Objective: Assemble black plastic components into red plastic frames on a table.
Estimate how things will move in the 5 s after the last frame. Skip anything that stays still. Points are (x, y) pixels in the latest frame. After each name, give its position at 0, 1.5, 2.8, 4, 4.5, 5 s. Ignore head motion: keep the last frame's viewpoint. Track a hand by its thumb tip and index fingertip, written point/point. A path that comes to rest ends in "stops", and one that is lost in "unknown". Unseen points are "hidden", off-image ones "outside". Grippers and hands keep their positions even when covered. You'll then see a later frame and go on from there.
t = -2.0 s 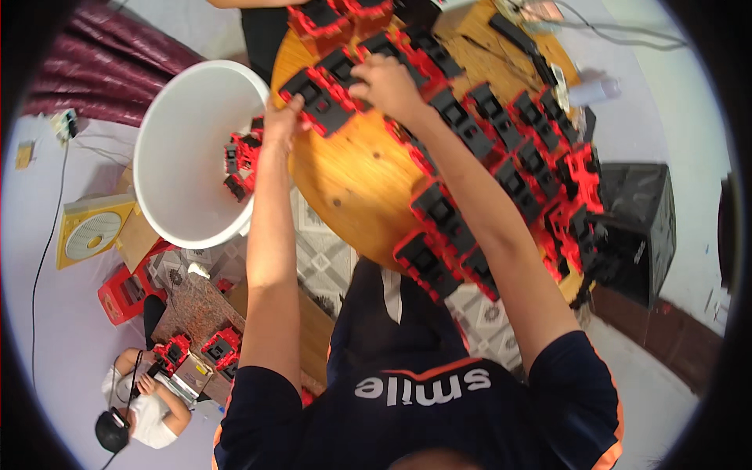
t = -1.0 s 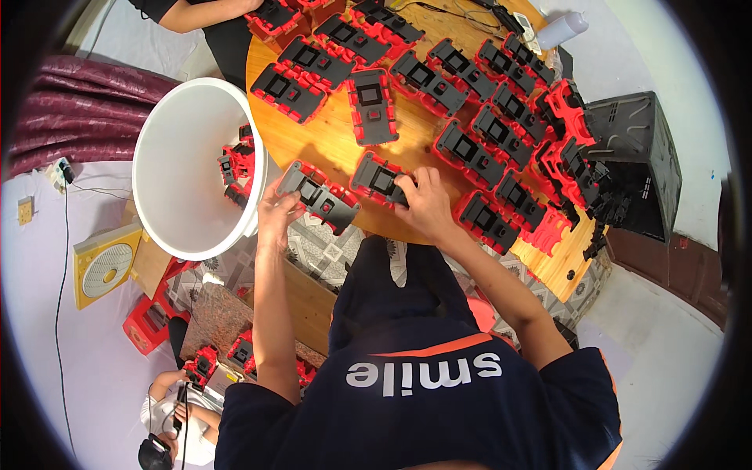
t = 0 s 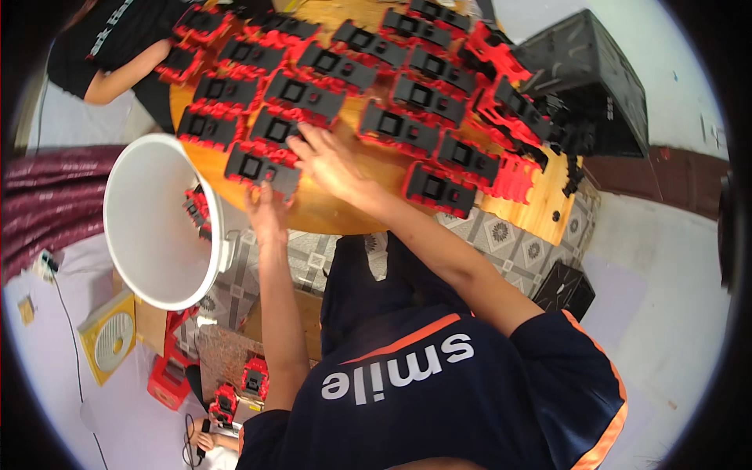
red and black assembled unit: (282, 132) (301, 136) stops
red and black assembled unit: (303, 96) (288, 78) stops
red and black assembled unit: (336, 68) (335, 39) (336, 45) stops
red and black assembled unit: (441, 190) (441, 190) (380, 169) (350, 194) stops
red and black assembled unit: (399, 127) (399, 127) (399, 127) (378, 160) stops
red and black assembled unit: (469, 159) (469, 159) (461, 160) (429, 149) (409, 136) (406, 130)
red and black assembled unit: (521, 109) (521, 109) (521, 109) (521, 109) (521, 109) (499, 125)
left hand: (265, 182)/(247, 185) (290, 73)/(250, 84) (391, 182)/(344, 179) (403, 187)/(408, 155) (402, 186)/(406, 152) (427, 159)/(436, 124)
right hand: (299, 164)/(293, 140) (356, 74)/(349, 32) (471, 184)/(481, 147) (448, 170)/(453, 138) (440, 118)/(454, 97) (490, 142)/(506, 119)

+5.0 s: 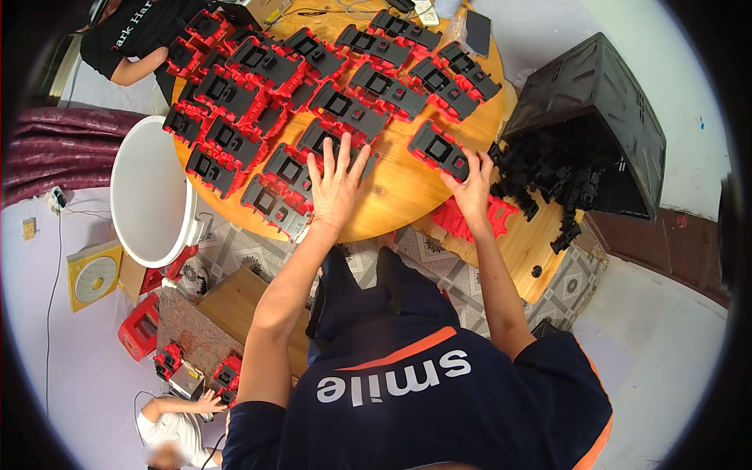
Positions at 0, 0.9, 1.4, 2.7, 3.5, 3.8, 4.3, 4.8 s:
red and black assembled unit: (442, 152) (423, 140) (424, 177) (428, 164) (429, 140) (430, 132) stops
left hand: (361, 180)/(366, 145) (413, 224)/(423, 186) (353, 222)/(334, 197) (353, 243)/(311, 229) (404, 295)/(390, 286) (400, 294)/(395, 289) (376, 314)/(374, 308) (357, 271)/(353, 266)
right hand: (443, 172)/(466, 148) (473, 101)/(489, 99) (426, 204)/(454, 171) (431, 191)/(473, 167) (457, 301)/(453, 288) (437, 290)/(435, 275) (418, 279)/(414, 267) (426, 275)/(423, 269)

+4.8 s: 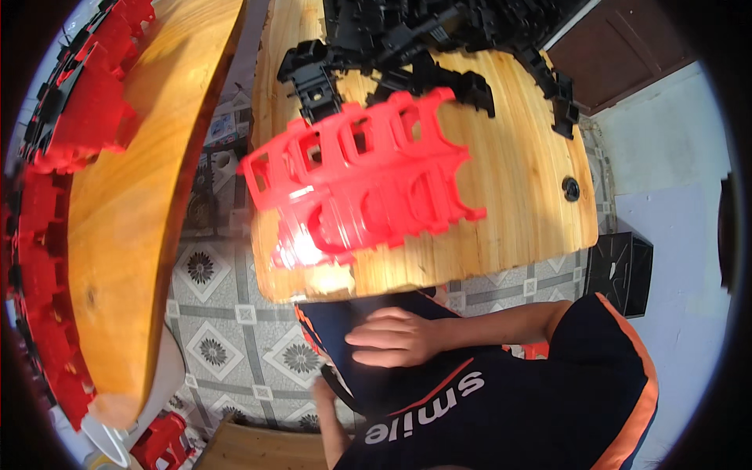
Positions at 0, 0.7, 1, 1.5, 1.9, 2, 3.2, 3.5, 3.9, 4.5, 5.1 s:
red plastic frame: (437, 159) (526, 153) (465, 260) (489, 283) (490, 262) (491, 259) (280, 396) (269, 415) outside hidden hidden
black plastic component: (456, 85) (456, 85) (447, 83) (488, 155) (513, 177) (513, 177) (320, 389) (291, 407) outside hidden hidden
red plastic frame: (385, 174) (385, 174) (385, 174) (385, 174) (385, 174) (385, 174) (385, 174) (385, 174) (385, 174) (423, 167) (459, 162)
left hand: (319, 372)/(313, 367) (474, 230)/(429, 166) (472, 270)/(375, 206) (468, 300)/(404, 231) (468, 265)/(418, 216) (473, 263)/(415, 214) (327, 390)/(225, 347) (362, 411)/(239, 386) outside outside (364, 225)/(371, 188)
right hand: (379, 355)/(361, 353) (530, 213)/(525, 202) (502, 112)/(495, 90) (520, 142)/(515, 146) (526, 177)/(527, 149) (527, 187)/(531, 158) (292, 369)/(262, 308) (268, 384)/(232, 324) (313, 362)/(278, 339) (370, 375)/(350, 361) (468, 212)/(462, 199)

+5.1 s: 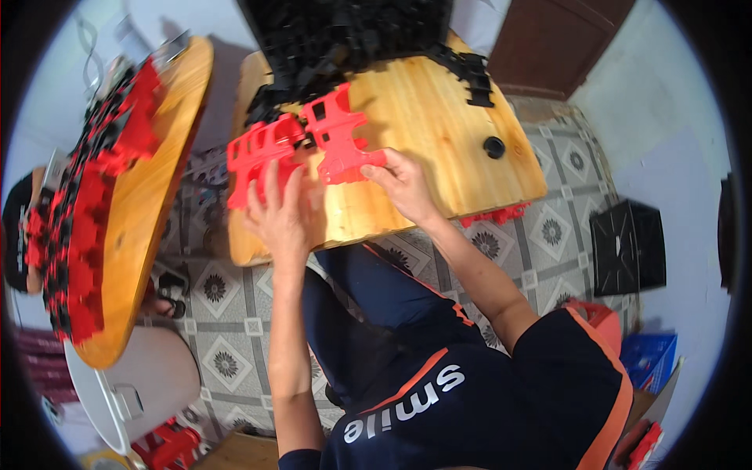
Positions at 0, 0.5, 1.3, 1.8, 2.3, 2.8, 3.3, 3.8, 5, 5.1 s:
red plastic frame: (341, 135) (378, 204) (339, 258) (325, 259) (318, 265) (183, 327) outside hidden hidden hidden
black plastic component: (476, 80) (479, 74) (393, 202) (339, 238) (328, 260) (176, 332) outside hidden hidden hidden
red plastic frame: (282, 150) (282, 150) (282, 150) (282, 150) (282, 150) (282, 150) (282, 150) (282, 150) (347, 247) (342, 251)
black plastic component: hidden (324, 115) (324, 115) (324, 115) (324, 115) (324, 115) (324, 115) (324, 115) (336, 106) (340, 106)
left hand: (302, 200)/(296, 170) (374, 195)/(352, 175) (324, 265)/(299, 241) (321, 270)/(269, 254) (331, 278)/(275, 244) (201, 353)/(170, 366) outside (142, 458)/(136, 456) (335, 272)/(314, 234) (324, 274)/(310, 238)
right hand: (361, 170)/(359, 164) (473, 76)/(489, 65) (406, 174)/(393, 163) (368, 258)/(367, 238) (330, 251)/(327, 220) (283, 263)/(252, 214) (343, 270)/(333, 260) (309, 222)/(303, 195) (331, 105)/(345, 73) (332, 117)/(341, 84)

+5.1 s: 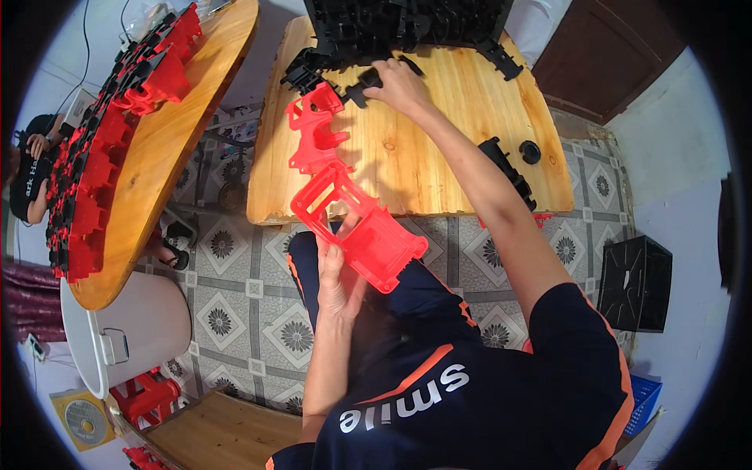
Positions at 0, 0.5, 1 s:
red plastic frame: (358, 227) (337, 250) (324, 242)
black plastic component: (376, 81) (388, 106) (398, 112)
left hand: (336, 248)/(326, 209) (314, 267)/(306, 229) (307, 260)/(290, 227)
right hand: (366, 91)/(380, 60) (425, 92)/(422, 82) (390, 112)/(390, 102)

